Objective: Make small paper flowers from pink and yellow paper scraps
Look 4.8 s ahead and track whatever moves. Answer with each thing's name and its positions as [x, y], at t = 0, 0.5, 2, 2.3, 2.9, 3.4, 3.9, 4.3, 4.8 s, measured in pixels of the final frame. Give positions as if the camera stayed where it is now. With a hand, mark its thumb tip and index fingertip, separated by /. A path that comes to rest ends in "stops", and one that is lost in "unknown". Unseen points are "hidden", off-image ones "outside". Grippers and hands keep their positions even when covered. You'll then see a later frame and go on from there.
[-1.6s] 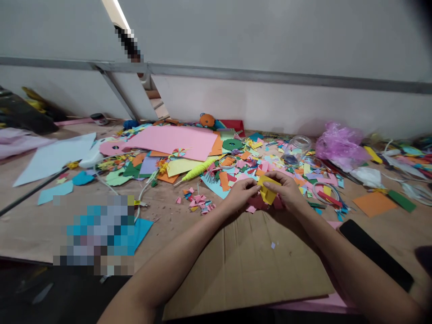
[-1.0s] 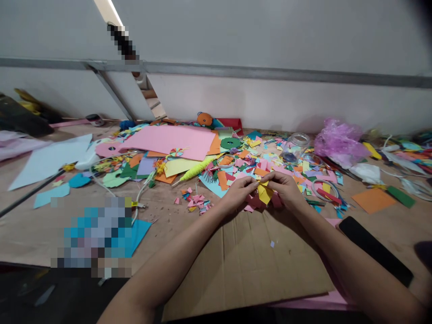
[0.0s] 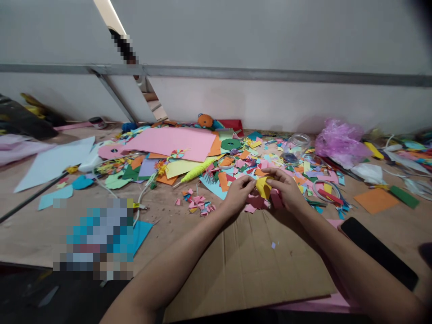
yellow paper piece: [263, 187] [266, 183] [264, 176] [262, 175] [253, 167] [255, 169] [256, 169] [253, 168] [262, 175]
small scissors: hidden hidden hidden hidden hidden [290, 201] [291, 197] [280, 181] [277, 188]
left hand: [258, 180]/[256, 187] [258, 181]/[257, 187] [258, 181]/[255, 187] [258, 180]/[253, 186] [251, 174]/[245, 181] [253, 175]/[246, 182] [254, 175]/[248, 182] [251, 174]/[246, 181] [259, 180]/[252, 187]
right hand: [266, 182]/[263, 172] [262, 183]/[261, 180] [259, 185]/[262, 187] [260, 184]/[261, 184] [271, 174]/[276, 179] [288, 201]/[289, 200] [295, 199]/[297, 199] [280, 183]/[282, 178] [274, 186]/[270, 193]

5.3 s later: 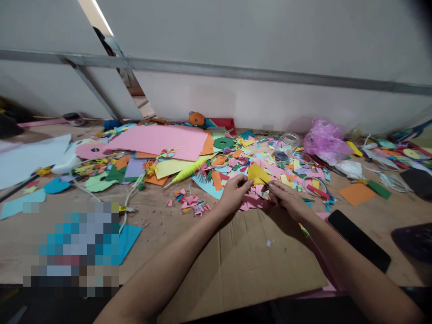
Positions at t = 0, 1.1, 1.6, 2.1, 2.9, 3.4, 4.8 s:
yellow paper piece: [258, 175] [261, 178] [263, 182] [264, 182] [263, 180] [254, 183] [260, 187]
left hand: [256, 180]/[249, 187] [260, 185]/[253, 191] [264, 189]/[257, 194] [267, 190]/[258, 196] [259, 183]/[252, 189] [257, 180]/[250, 188] [264, 188]/[258, 194]
right hand: [268, 184]/[270, 194] [267, 184]/[275, 198] [268, 185]/[269, 195] [267, 186]/[270, 195] [267, 188]/[265, 186] [256, 180]/[260, 183] [264, 188]/[266, 189]

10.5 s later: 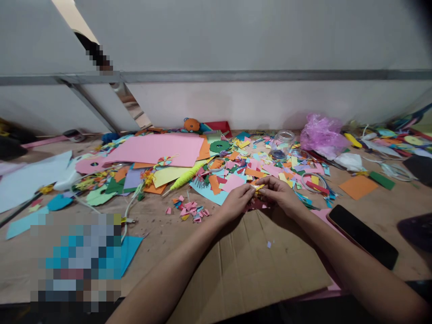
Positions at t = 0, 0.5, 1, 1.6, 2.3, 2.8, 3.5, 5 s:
right hand: [259, 190]/[257, 185] [259, 188]/[260, 186] [260, 188]/[260, 185] [259, 189]/[260, 185] [261, 187]/[262, 183] [261, 188]/[261, 184] [259, 187]/[262, 191] [264, 182]/[262, 185]

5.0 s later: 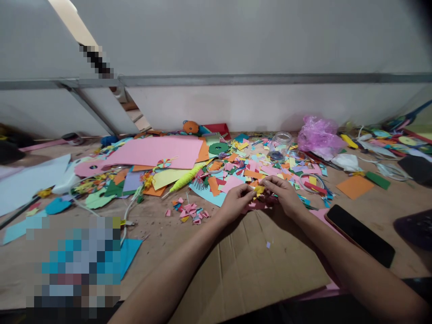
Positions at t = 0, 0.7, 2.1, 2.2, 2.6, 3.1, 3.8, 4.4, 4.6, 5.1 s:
yellow paper piece: [259, 191] [257, 192] [255, 193] [255, 194] [254, 194] [250, 196] [256, 194] stops
right hand: [262, 183]/[261, 186] [260, 186]/[264, 191] [256, 194]/[259, 192] [256, 193]/[259, 192] [255, 192]/[259, 197] [256, 196]/[251, 194] [256, 192]/[258, 190] [256, 190]/[261, 194] stops

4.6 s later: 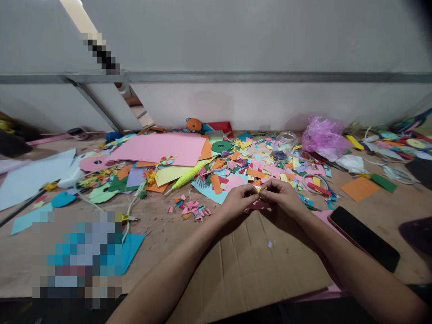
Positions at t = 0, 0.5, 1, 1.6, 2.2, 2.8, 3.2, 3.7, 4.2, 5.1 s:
left hand: [261, 196]/[260, 199] [258, 190]/[257, 195] [258, 190]/[256, 193] [258, 188]/[252, 192] [261, 188]/[254, 194] [260, 189]/[257, 194] [260, 190]/[259, 195] [258, 187]/[256, 190] stops
right hand: [259, 191]/[262, 193] [258, 190]/[262, 196] [254, 196]/[263, 201] [260, 195]/[254, 195] [258, 194]/[258, 195] [258, 193]/[262, 193] stops

